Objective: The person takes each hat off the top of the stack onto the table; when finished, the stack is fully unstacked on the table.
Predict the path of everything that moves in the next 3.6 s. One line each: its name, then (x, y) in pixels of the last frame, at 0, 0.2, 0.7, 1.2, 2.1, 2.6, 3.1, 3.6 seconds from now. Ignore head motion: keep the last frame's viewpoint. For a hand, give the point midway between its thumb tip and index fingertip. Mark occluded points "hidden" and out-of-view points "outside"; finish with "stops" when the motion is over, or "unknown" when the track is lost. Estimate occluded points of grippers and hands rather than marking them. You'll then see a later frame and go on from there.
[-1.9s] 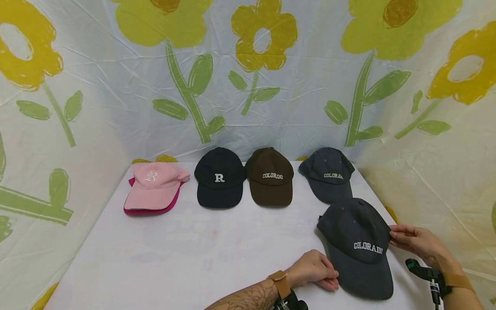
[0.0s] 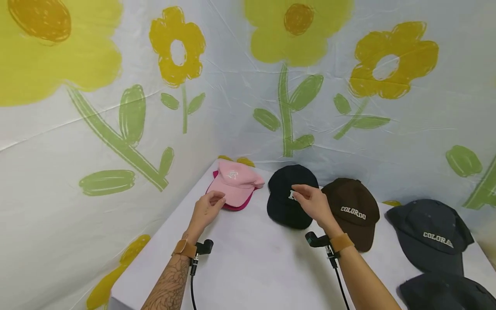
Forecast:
light pink cap with white R logo: (235, 182) (235, 182) (235, 182) (232, 182) (233, 181) (235, 174) (242, 173) (264, 186)
left hand: (226, 198) (213, 196) (205, 194) (207, 192) (209, 190) (214, 187) (220, 188) (240, 203)
right hand: (296, 190) (276, 185) (262, 180) (261, 181) (263, 173) (266, 162) (274, 158) (299, 170)

